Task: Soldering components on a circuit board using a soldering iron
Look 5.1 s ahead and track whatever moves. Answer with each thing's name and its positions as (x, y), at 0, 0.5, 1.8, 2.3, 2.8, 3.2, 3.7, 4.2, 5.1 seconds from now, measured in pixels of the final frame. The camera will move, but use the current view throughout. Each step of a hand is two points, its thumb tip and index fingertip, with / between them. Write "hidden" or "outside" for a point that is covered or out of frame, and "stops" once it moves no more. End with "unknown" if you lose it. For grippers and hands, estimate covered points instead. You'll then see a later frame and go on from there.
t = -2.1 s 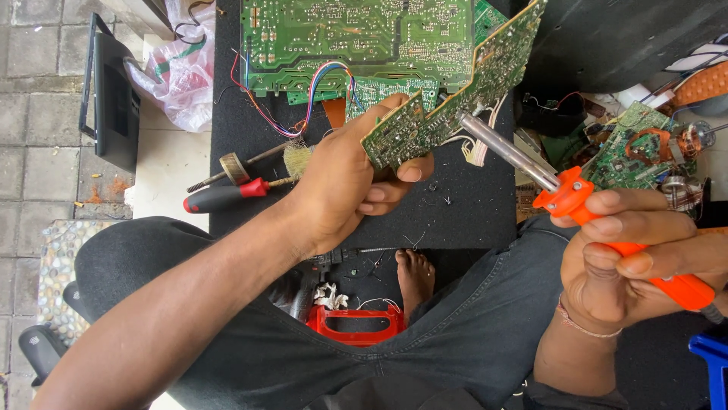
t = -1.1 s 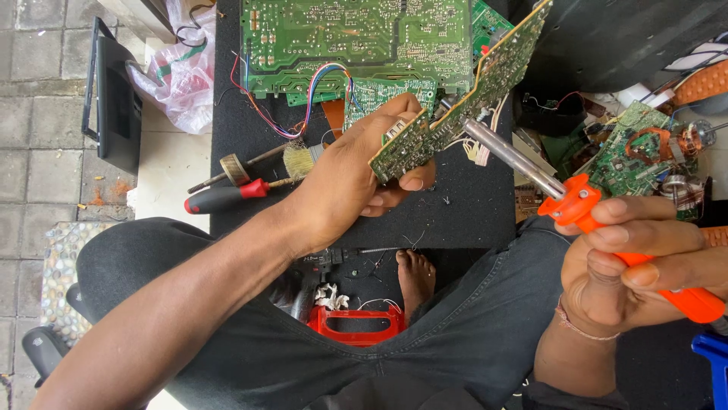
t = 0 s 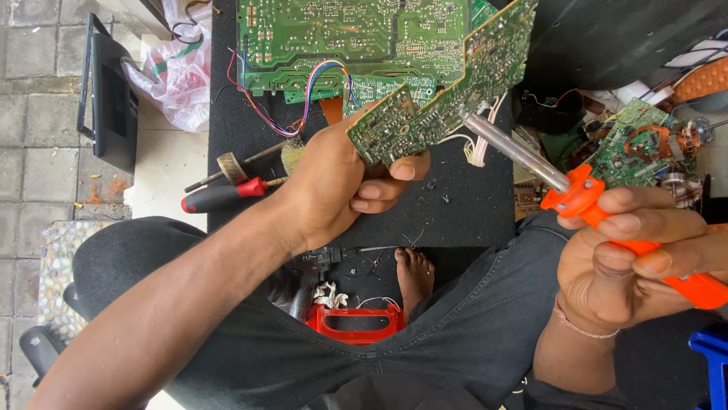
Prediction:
orange-handled soldering iron: (582, 198) (574, 199) (552, 212) (560, 210) (570, 207) (568, 207) (562, 209) (559, 206) (566, 204)
left hand: (395, 122)/(401, 133) (401, 138)/(407, 140) (402, 132)/(410, 142) (404, 125)/(414, 138) (396, 144)/(405, 139) (402, 135)/(405, 137) (401, 124)/(416, 131) (404, 125)/(412, 142) (412, 109)/(409, 136)
right hand: (614, 244)/(630, 240) (600, 248)/(618, 232) (562, 276)/(601, 286) (566, 258)/(618, 281) (580, 252)/(600, 251) (575, 251)/(614, 260) (572, 266)/(618, 282) (571, 259)/(616, 275) (584, 252)/(632, 272)

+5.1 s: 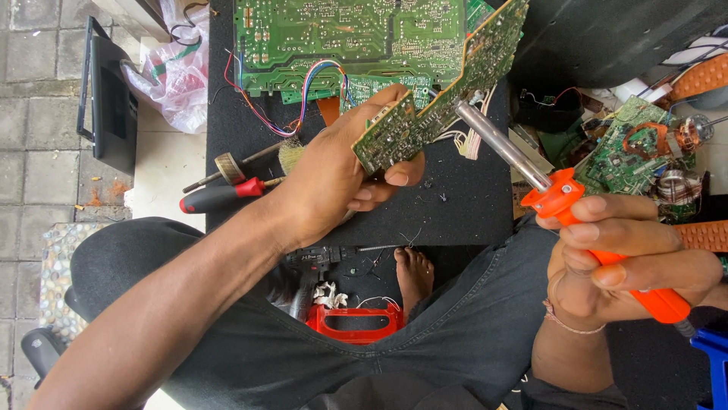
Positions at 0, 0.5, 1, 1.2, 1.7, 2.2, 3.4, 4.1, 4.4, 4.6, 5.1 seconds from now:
orange-handled soldering iron: (561, 200) (573, 197) (571, 203) (572, 205) (573, 205) (563, 202) (576, 197) (586, 202) (586, 204) (582, 205) (568, 206)
left hand: (405, 107)/(403, 134) (385, 143)/(391, 136) (400, 136)/(397, 136) (398, 138)/(393, 150) (398, 133)/(395, 134) (404, 132)/(393, 143) (409, 99)/(397, 164) (413, 102)/(399, 140) (416, 107)/(400, 142) (414, 108)/(400, 139) (399, 117)/(406, 131)
right hand: (579, 248)/(627, 267) (599, 256)/(624, 237) (595, 261)/(625, 253) (598, 262)/(611, 246) (597, 267)/(609, 245) (576, 249)/(628, 258) (601, 248)/(656, 236) (620, 252)/(657, 244) (621, 252)/(653, 241) (610, 257)/(653, 251) (592, 249)/(633, 255)

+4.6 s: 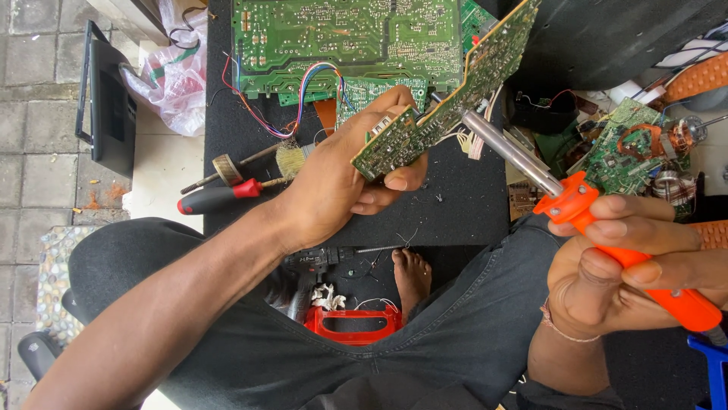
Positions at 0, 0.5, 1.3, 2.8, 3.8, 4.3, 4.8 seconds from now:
notched green circuit board with white wires: (454, 105) (449, 99) (446, 96) (448, 99) (438, 87) (443, 93) (452, 97)
orange-handled soldering iron: (574, 204) (562, 204) (556, 203) (557, 207) (552, 196) (542, 200) (554, 197)
left hand: (409, 108)/(396, 139) (395, 118)/(401, 132) (387, 109)/(392, 123) (407, 94)/(390, 133) (386, 93)/(379, 137) (387, 105)/(381, 126) (402, 101)/(391, 128)
right hand: (603, 254)/(644, 249) (585, 247)/(625, 253) (578, 247)/(616, 256) (581, 246)/(622, 278) (570, 242)/(606, 264) (570, 245)/(601, 273) (583, 246)/(626, 260)

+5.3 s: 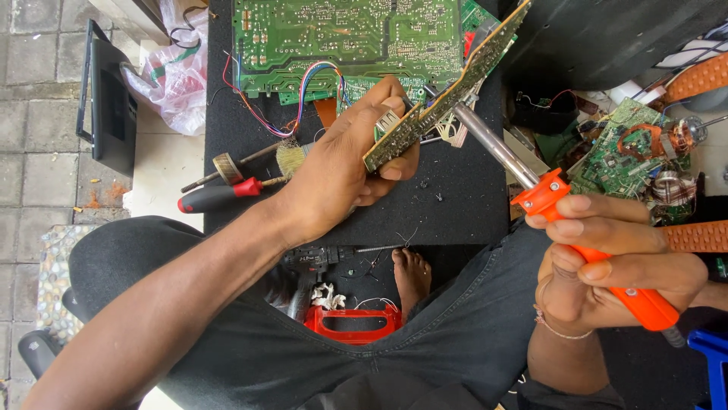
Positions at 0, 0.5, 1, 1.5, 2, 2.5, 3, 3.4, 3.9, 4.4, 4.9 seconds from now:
notched green circuit board with white wires: (450, 97) (460, 98) (449, 94) (435, 84) (437, 86) (440, 89) (442, 91) (440, 87) stops
orange-handled soldering iron: (548, 197) (571, 189) (542, 194) (534, 188) (537, 192) (537, 192) (533, 201) (519, 200) (520, 196) (540, 192) (538, 190)
left hand: (404, 97)/(390, 128) (409, 106)/(395, 132) (400, 101)/(389, 128) (384, 90)/(380, 118) (382, 84)/(383, 133) (388, 99)/(381, 123) (399, 92)/(386, 124) (397, 90)/(381, 121) (379, 94)/(375, 118) (382, 87)/(376, 116) (382, 85)/(379, 134)
right hand: (577, 237)/(615, 245) (604, 232)/(651, 237) (563, 242)/(603, 254) (552, 232)/(589, 249) (556, 237)/(595, 263) (555, 239)/(591, 261) (551, 253)/(585, 271) (521, 273)/(551, 280) (529, 246)/(558, 275) (558, 238)/(596, 263) (551, 237)/(589, 262)

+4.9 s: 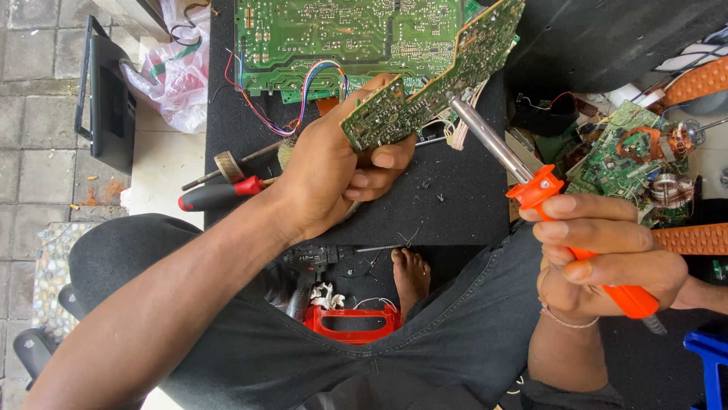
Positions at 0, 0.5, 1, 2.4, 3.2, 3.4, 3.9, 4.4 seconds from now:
orange-handled soldering iron: (541, 191) (544, 193) (542, 194) (497, 202) (525, 195) stops
left hand: (388, 85)/(385, 133) (386, 84)/(389, 121) (386, 85)/(394, 115) (387, 119)/(379, 143) (391, 91)/(397, 118) (395, 94)/(385, 126) (399, 96)/(387, 125) (400, 105)/(387, 127)
right hand: (555, 238)/(593, 263) (563, 235)/(600, 264) (570, 245)/(603, 267) (497, 276)/(512, 282) (530, 265)/(563, 273) (535, 242)/(572, 268) (552, 258)/(572, 266) (539, 237)/(566, 259)

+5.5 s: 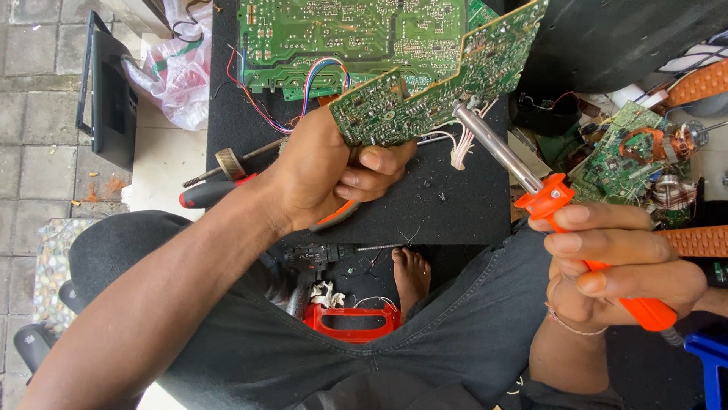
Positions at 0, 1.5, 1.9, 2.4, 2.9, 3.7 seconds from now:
notched green circuit board with white wires: (449, 91) (439, 77) (445, 81) (451, 87) (463, 89) (452, 79)
orange-handled soldering iron: (551, 202) (526, 194) (533, 193) (551, 191) (560, 195) (541, 193)
left hand: (386, 129)/(375, 140) (372, 73)/(374, 141) (390, 85)/(384, 130) (402, 84)/(384, 112) (404, 90)/(390, 115) (404, 82)/(385, 111)
right hand: (573, 248)/(612, 277) (534, 246)/(557, 258) (539, 240)/(580, 263) (576, 236)/(619, 256) (586, 239)/(633, 265) (551, 242)/(593, 263)

